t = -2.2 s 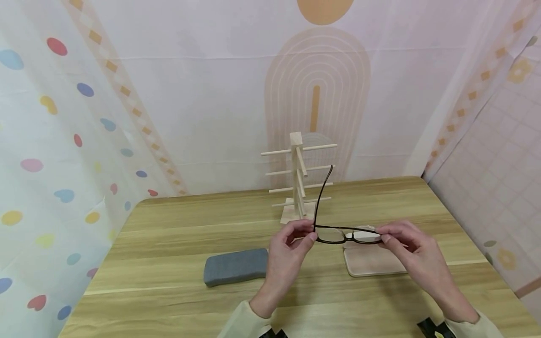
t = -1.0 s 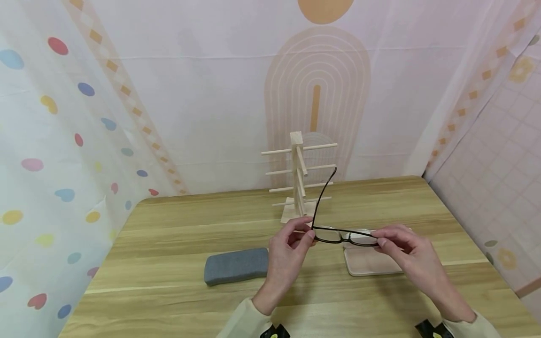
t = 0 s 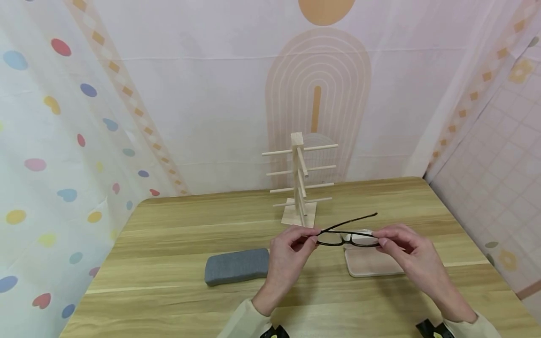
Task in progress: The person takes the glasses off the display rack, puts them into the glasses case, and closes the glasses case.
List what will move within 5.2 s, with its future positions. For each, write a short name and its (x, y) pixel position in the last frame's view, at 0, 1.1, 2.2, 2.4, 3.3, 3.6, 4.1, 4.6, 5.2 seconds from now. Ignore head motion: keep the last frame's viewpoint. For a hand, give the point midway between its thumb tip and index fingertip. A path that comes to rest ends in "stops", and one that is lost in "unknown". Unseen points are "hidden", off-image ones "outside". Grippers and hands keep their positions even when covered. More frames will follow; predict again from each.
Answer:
black-framed glasses: (347, 239) (355, 243) (367, 251) (372, 252) (380, 255) stops
left hand: (306, 234) (314, 242) (323, 244) (326, 245) (336, 248) stops
right hand: (362, 236) (371, 241) (384, 243) (388, 240) (394, 241) (393, 242) (390, 244) (392, 246) (391, 250)

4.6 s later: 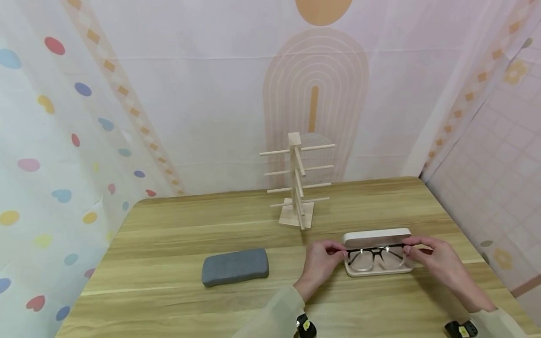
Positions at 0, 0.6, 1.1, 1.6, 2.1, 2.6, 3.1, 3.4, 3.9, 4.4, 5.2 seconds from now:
left hand: (333, 252) (333, 251) (330, 252) (325, 242) (333, 234) (338, 234) (340, 237) (341, 241) (341, 249) (342, 254) (340, 258)
right hand: (389, 245) (388, 249) (389, 247) (401, 237) (392, 231) (387, 232) (388, 236) (385, 239) (387, 246) (389, 249) (387, 252)

